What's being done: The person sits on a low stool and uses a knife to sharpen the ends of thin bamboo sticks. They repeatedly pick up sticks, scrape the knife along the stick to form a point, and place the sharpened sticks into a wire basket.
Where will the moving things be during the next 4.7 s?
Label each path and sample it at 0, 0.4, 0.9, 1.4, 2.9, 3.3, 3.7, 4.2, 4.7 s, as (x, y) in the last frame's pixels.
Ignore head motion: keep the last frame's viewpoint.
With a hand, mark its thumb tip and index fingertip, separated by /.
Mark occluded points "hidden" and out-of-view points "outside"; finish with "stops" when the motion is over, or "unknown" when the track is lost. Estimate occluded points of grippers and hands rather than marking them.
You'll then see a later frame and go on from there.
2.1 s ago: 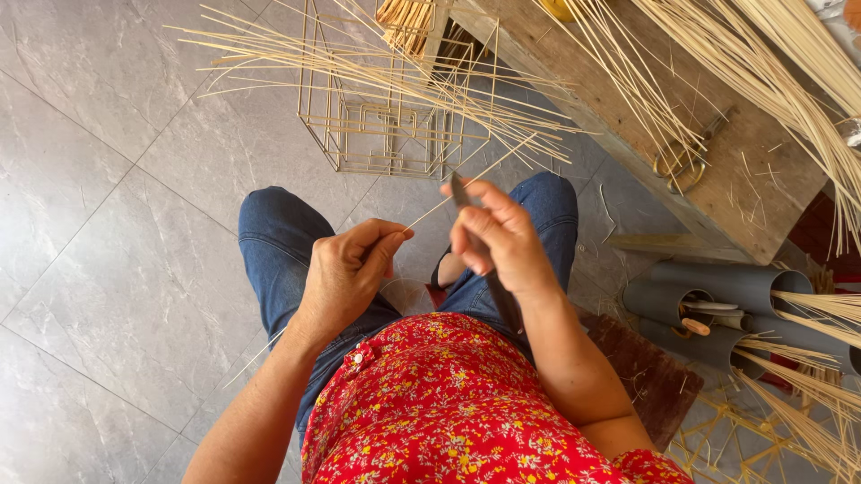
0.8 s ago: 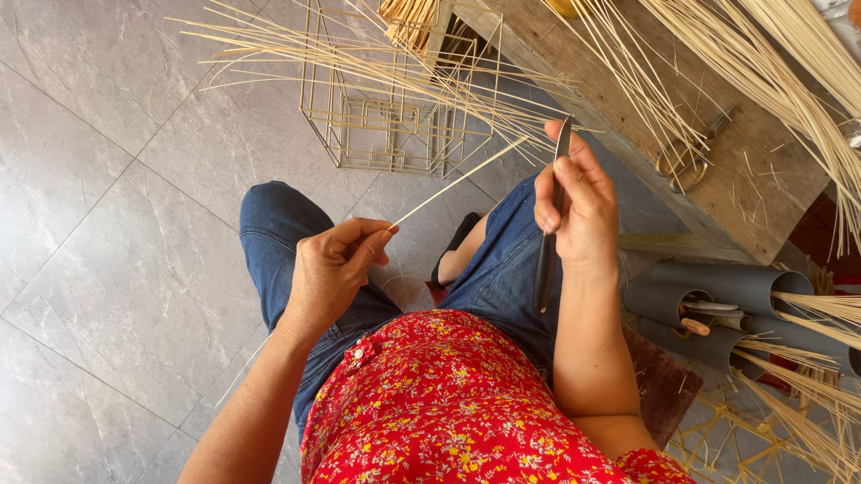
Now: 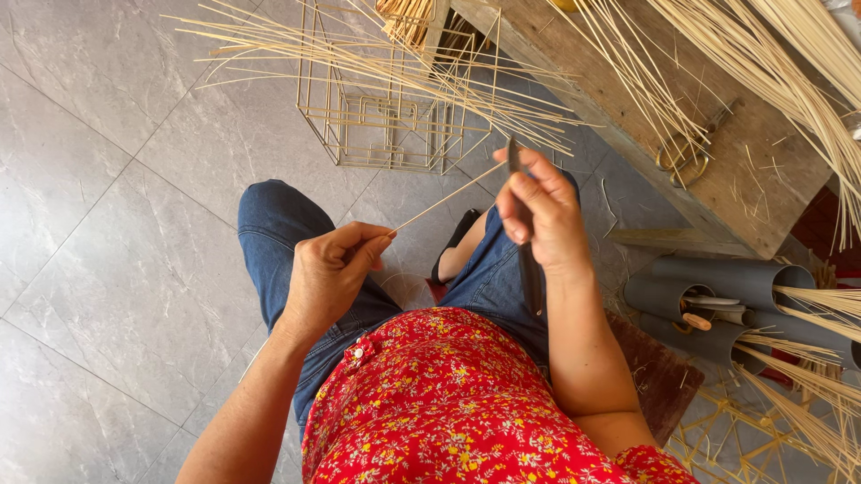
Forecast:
dark-handled knife: (523, 226) (484, 258) (536, 218) (505, 243) (479, 252) (565, 202) (469, 263) (556, 201) (474, 249)
thin bamboo stick: (379, 242) (379, 242) (376, 245) (409, 227) (476, 179) (448, 205) (476, 176) (466, 192) (503, 149)
left hand: (387, 241)/(389, 236) (393, 233)/(396, 227) (383, 241)/(386, 238) (397, 240)/(404, 232) (395, 238)/(402, 233) (375, 247)/(383, 247) (399, 232)/(406, 230) (394, 243)/(396, 235) (394, 235)/(401, 237)
right hand: (516, 176)/(499, 159) (467, 218)/(450, 184) (536, 161)/(521, 145) (488, 192)/(468, 173) (457, 214)/(440, 197) (568, 145)/(557, 127) (446, 228)/(431, 197) (558, 143)/(546, 126) (452, 211)/(436, 189)

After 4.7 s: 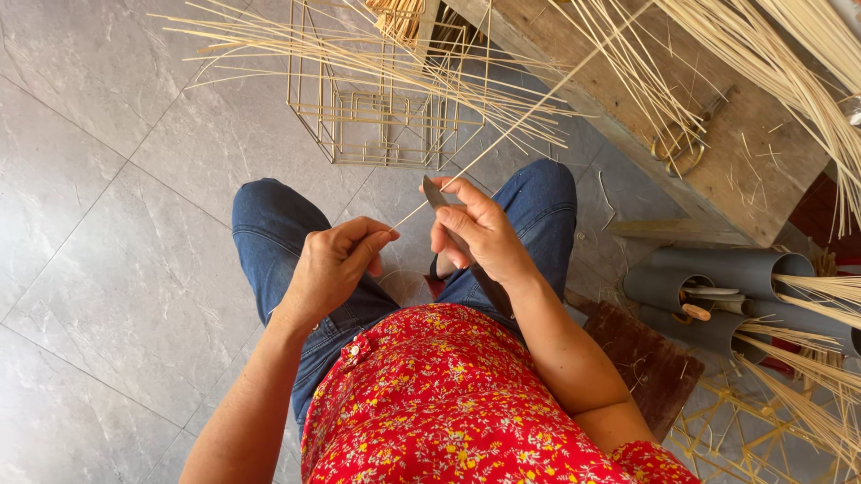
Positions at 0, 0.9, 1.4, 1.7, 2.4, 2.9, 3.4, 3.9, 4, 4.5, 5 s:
dark-handled knife: (467, 247) (576, 194) (510, 232) (535, 223) (497, 269) (492, 290) (484, 302) (483, 308) (482, 309) (478, 310) (475, 308)
thin bamboo stick: (492, 147) (428, 201) (446, 191) (422, 214) (338, 265) (326, 269) (330, 264) (327, 258) (327, 257) (321, 246) (319, 237)
left hand: (386, 235)/(393, 238) (332, 255)/(342, 256) (331, 258)/(340, 259) (309, 266)/(321, 261) (420, 242)/(424, 224) (429, 239)/(432, 225) (428, 241)/(432, 228) (428, 245)/(436, 231) (427, 244)/(435, 230) (427, 244)/(430, 230) (424, 238)/(423, 226)
right hand: (444, 210)/(427, 189) (589, 136)/(580, 112) (494, 180)/(480, 163) (525, 173)/(510, 155) (486, 235)/(475, 193) (497, 243)/(462, 207) (496, 253)/(450, 219) (490, 263)/(454, 222) (488, 262)/(453, 223) (482, 269)/(451, 231) (478, 270)/(446, 235)

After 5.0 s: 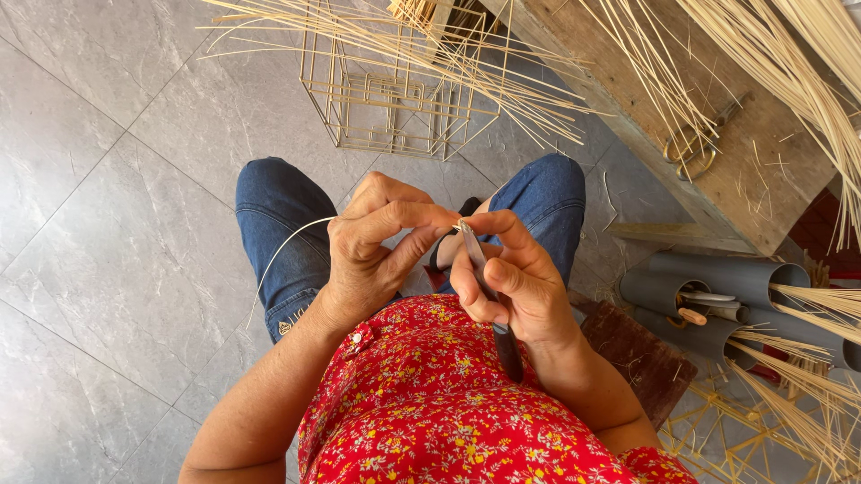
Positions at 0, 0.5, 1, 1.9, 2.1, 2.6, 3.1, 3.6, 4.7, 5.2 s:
dark-handled knife: (494, 301) (490, 297) (493, 293) (480, 286) (477, 288) (463, 295) (470, 280) (454, 275) (627, 158) (610, 115)
thin bamboo stick: (339, 218) (344, 212) (342, 217) (349, 228) (344, 216) (375, 226) (420, 115) (442, 153) (646, 43) (628, 31)
left hand: (446, 227)/(447, 214) (448, 222)/(448, 215) (451, 229)/(452, 217) (435, 218)/(432, 194) (451, 226)/(448, 190) (499, 138)/(483, 132) (485, 12)/(485, 1) (495, 73)/(496, 64) (343, 182)/(345, 161) (363, 215)/(364, 198)
right hand: (499, 263)/(468, 225) (496, 261)/(469, 225) (499, 251)/(474, 220) (474, 232)/(451, 210) (463, 227)/(439, 208) (430, 228)/(401, 221) (444, 221)/(414, 191) (421, 223)/(396, 189) (697, 95)/(686, 70) (650, 42)/(642, 45)

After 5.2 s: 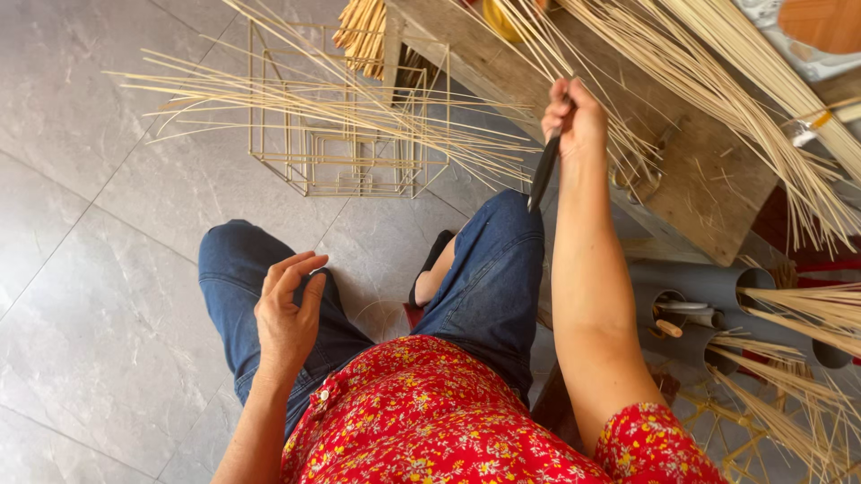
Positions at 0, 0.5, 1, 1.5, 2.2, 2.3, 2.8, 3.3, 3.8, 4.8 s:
dark-handled knife: (553, 141) (445, 138) (449, 137) (462, 136) (523, 158) (570, 181) (525, 227) (465, 290) (457, 303) (519, 262)
thin bamboo stick: hidden hidden hidden (359, 110) (431, 117) (478, 138) (572, 243) (382, 236) (384, 270) (355, 294)
left hand: (320, 277)/(319, 260) (332, 294)/(335, 278) (328, 301)/(333, 286) (343, 253)/(335, 222) (382, 144)/(367, 98) (383, 144)/(366, 99) (328, 120)/(308, 78) (367, 269)/(379, 246) (367, 284)/(386, 278) (342, 302)/(353, 299)
right hand: (576, 72)/(569, 76) (412, 113)/(418, 111) (398, 103)/(410, 107) (410, 105)/(422, 106) (472, 128)/(482, 130) (522, 141)/(532, 144) (563, 236)/(570, 232) (445, 248)/(437, 235) (442, 288)/(442, 240) (515, 226)/(506, 210)

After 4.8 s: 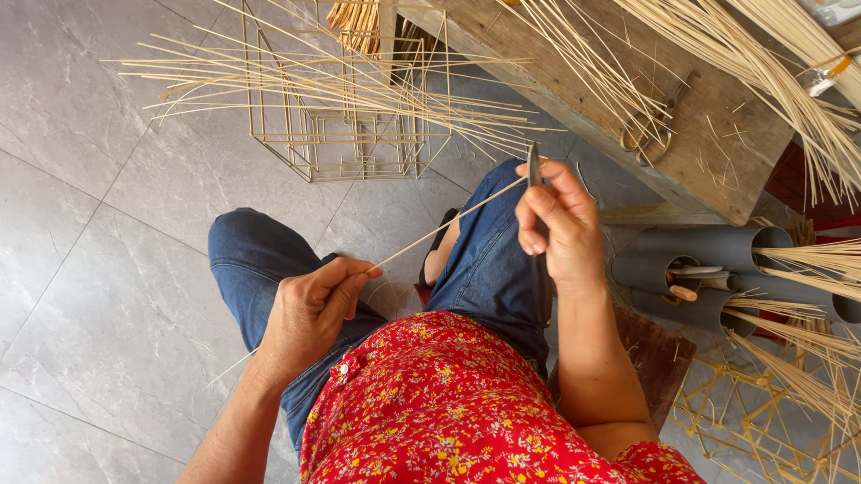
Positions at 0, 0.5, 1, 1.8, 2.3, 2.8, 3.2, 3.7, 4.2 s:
dark-handled knife: (538, 229) (474, 269) (540, 219) (526, 218) (480, 261) (481, 245) (548, 213) (492, 239) (482, 255)
thin bamboo stick: (374, 268) (380, 266) (373, 269) (381, 267) (396, 271) (381, 264) (351, 271) (435, 211) (438, 185)
left hand: (362, 276)/(373, 274) (379, 269)/(391, 263) (361, 277)/(375, 276) (377, 269)/(391, 267) (390, 273)/(409, 281) (376, 267)/(389, 264) (353, 270)/(365, 268) (367, 262)/(381, 258) (375, 247)/(387, 239)
right hand: (533, 191)/(523, 175) (453, 252)/(447, 202) (538, 169)/(531, 150) (512, 170)/(502, 156) (455, 238)/(439, 209) (457, 211)/(443, 198) (546, 159)/(538, 135) (470, 207)/(458, 187) (461, 226)/(448, 187)

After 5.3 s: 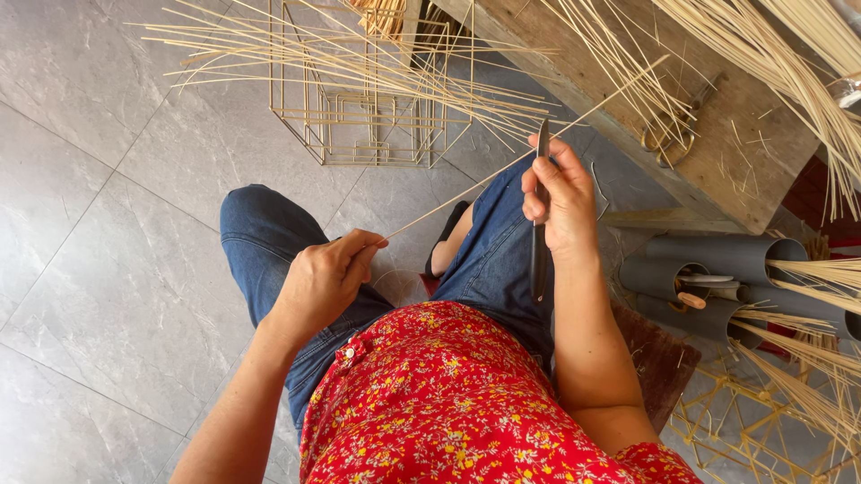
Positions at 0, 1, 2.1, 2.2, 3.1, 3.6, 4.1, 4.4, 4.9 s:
dark-handled knife: (541, 211) (448, 264) (505, 237) (483, 247) (477, 262) (486, 267) (536, 225) (466, 272) (460, 277)
thin bamboo stick: (474, 187) (518, 131) (401, 230) (373, 254) (336, 265) (341, 283) (406, 235) (444, 205) (458, 206)
left hand: (372, 248)/(380, 243) (394, 241)/(402, 239) (372, 255)/(382, 243) (406, 243)/(415, 233) (388, 238)/(398, 217) (417, 233)/(426, 210) (393, 249)/(397, 238) (399, 242)/(399, 235) (411, 250)/(410, 247)
right hand: (536, 157)/(529, 139) (415, 233)/(409, 216) (488, 198)/(481, 178) (461, 215)/(457, 189) (452, 220)/(435, 187) (487, 211)/(452, 192) (547, 166)/(533, 126) (440, 240)/(431, 196) (431, 244)/(429, 229)

